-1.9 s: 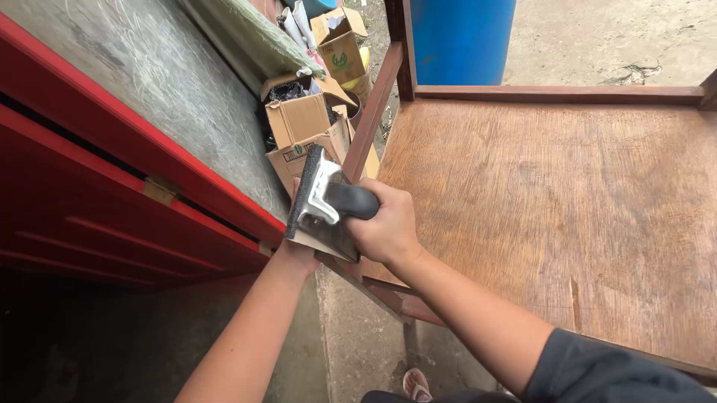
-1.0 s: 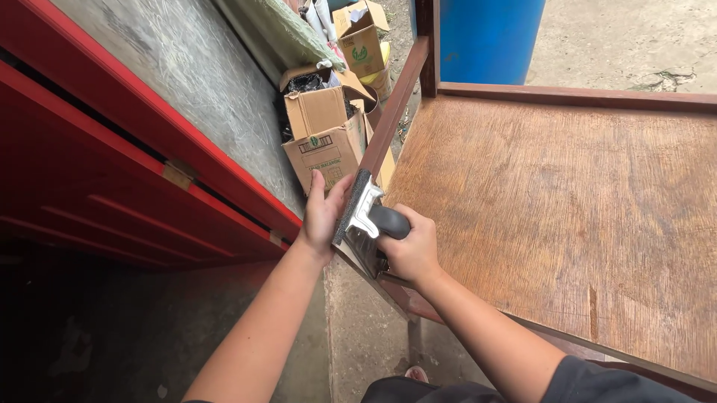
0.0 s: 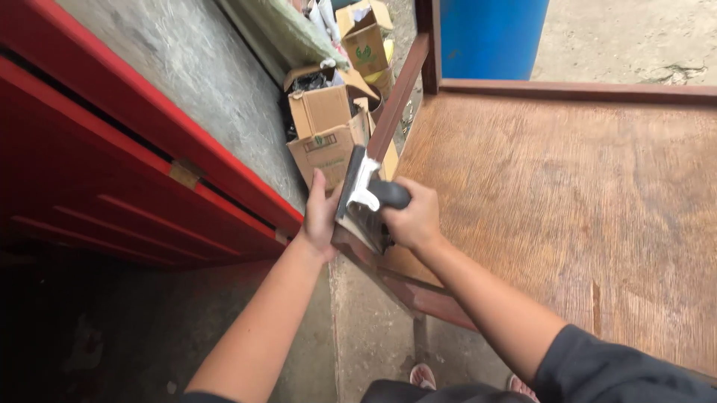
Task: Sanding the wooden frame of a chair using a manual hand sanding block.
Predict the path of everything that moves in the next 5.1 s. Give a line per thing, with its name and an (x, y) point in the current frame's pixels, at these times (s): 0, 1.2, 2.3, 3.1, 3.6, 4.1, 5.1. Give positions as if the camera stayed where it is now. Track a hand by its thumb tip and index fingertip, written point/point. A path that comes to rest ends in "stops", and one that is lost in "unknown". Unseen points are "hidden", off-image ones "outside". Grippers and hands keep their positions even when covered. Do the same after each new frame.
hand sanding block with black handle: (366, 199) (618, 197) outside outside outside outside outside
left hand: (318, 169)/(371, 172) (311, 257)/(335, 257) (523, 402)/outside outside outside outside outside
right hand: (384, 209)/(385, 197) (637, 206)/(640, 191) outside outside outside outside outside

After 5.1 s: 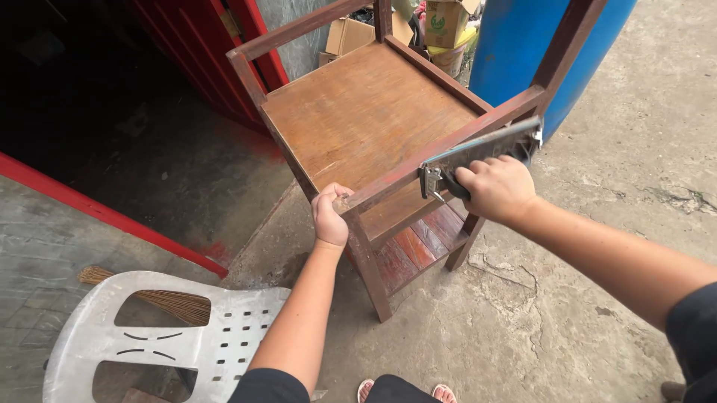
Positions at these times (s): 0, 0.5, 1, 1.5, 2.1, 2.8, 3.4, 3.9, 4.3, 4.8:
hand sanding block with black handle: (479, 157) (423, 190) (411, 193) (412, 182) (460, 173) (426, 179) (378, 251) (396, 202) (417, 189) (446, 168)
right hand: (457, 193)/(461, 187) (418, 219)/(419, 211) (405, 224)/(405, 217) (410, 218)/(410, 206) (438, 202)/(445, 198) (419, 206)/(419, 198) (394, 215)/(391, 234) (448, 160)/(427, 186) (462, 162)/(449, 187) (487, 144)/(470, 161)

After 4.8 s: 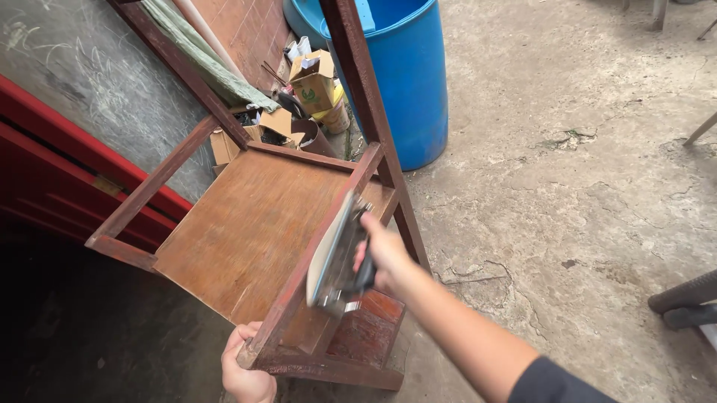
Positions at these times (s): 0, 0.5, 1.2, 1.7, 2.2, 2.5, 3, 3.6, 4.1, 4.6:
hand sanding block with black handle: (342, 254) (363, 186) (327, 258) (340, 233) (339, 242) (355, 299) (354, 222) (358, 212) (394, 196) (370, 234)
left hand: (242, 344)/(259, 340) (239, 346)/(256, 340) (239, 340)/(257, 336) (239, 343)/(259, 340) (243, 339)/(260, 334) (245, 338)/(263, 333) (245, 337)/(263, 329) (248, 366)/(263, 363) (232, 382)/(250, 365) (222, 389)/(236, 367)
right hand: (365, 215)/(360, 237) (384, 155)/(380, 173) (345, 225)/(346, 237) (355, 207)/(356, 217) (358, 212)/(357, 220) (345, 261)/(360, 273) (360, 193)/(364, 201) (373, 192)/(376, 201) (405, 178)/(408, 184) (379, 205)/(383, 214)

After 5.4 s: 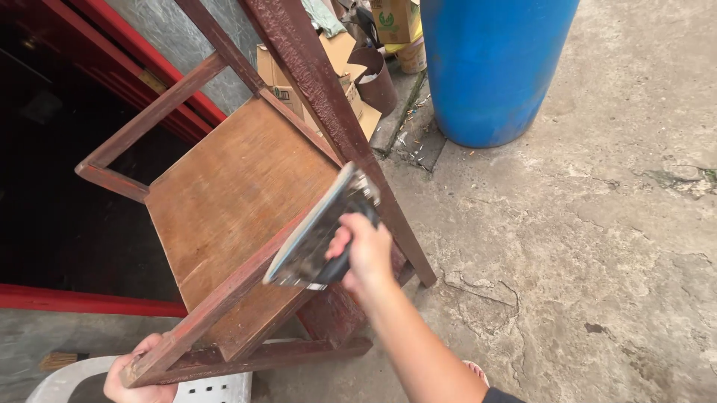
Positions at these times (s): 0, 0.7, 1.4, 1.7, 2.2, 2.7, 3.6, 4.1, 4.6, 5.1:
hand sanding block with black handle: (323, 229) (340, 208) (350, 205) (275, 297) (284, 294) (352, 224) (335, 216) (159, 388) outside (308, 394)
left hand: (144, 360)/(165, 348) (156, 358)/(173, 353) (153, 348)/(177, 345) (150, 344)/(175, 335) (159, 338)/(182, 334) (164, 326)/(187, 320) (180, 319)/(201, 317) outside/(141, 390) (64, 323)/(92, 321) (87, 335)/(103, 337)
right hand: (345, 216)/(348, 228) (347, 212)/(349, 222) (357, 210)/(356, 221) (287, 283)/(292, 288) (296, 274)/(302, 278) (316, 169)/(326, 192) (292, 167)/(315, 196) (131, 380)/(167, 382) outside outside

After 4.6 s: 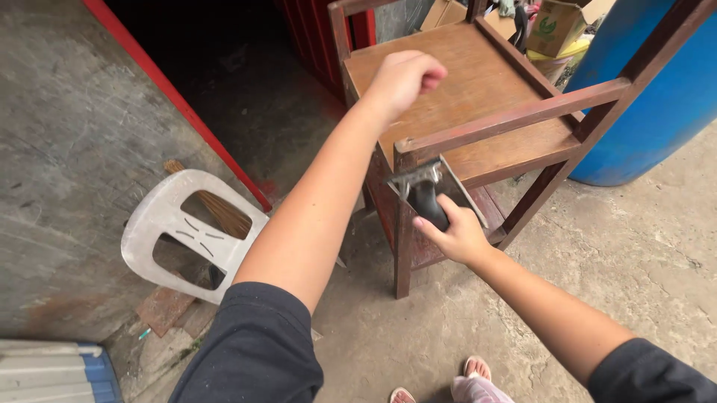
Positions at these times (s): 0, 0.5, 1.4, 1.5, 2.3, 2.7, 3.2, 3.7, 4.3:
hand sanding block with black handle: (431, 199) (460, 249) (402, 194) (405, 217) (413, 184) (415, 189) (413, 191) (409, 175) (401, 182)
left hand: (436, 64)/(442, 76) (412, 91)/(409, 102) (467, 119)/(459, 140) (469, 114)/(460, 140) (464, 114)/(464, 142) (464, 115)/(459, 139) (461, 114)/(459, 136) (459, 114)/(456, 140) (458, 113)/(459, 134)
right hand: (416, 222)/(432, 215) (439, 262)/(449, 266) (396, 218)/(400, 217) (401, 225)/(405, 223) (415, 203)/(419, 201) (414, 208)/(417, 204) (408, 206)/(410, 200) (403, 195)/(408, 195) (401, 204)/(407, 199)

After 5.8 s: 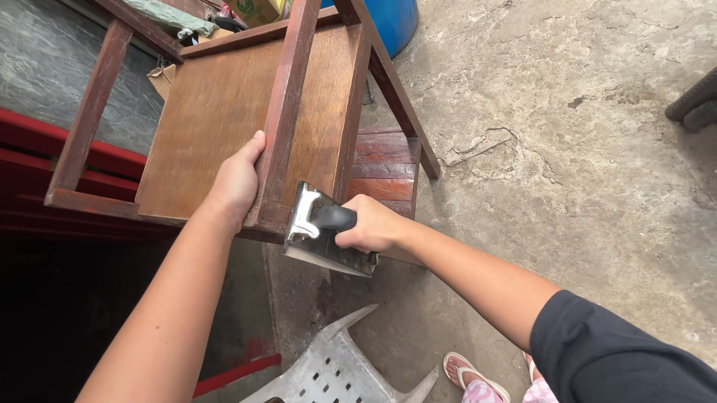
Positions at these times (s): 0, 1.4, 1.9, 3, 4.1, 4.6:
hand sanding block with black handle: (326, 229) (319, 219) (337, 227) (323, 234) (296, 221) (330, 230)
right hand: (346, 242)/(346, 240) (334, 241)/(335, 233) (340, 242)/(336, 233) (342, 248)/(338, 238) (327, 239)/(325, 232) (339, 242)/(337, 239)

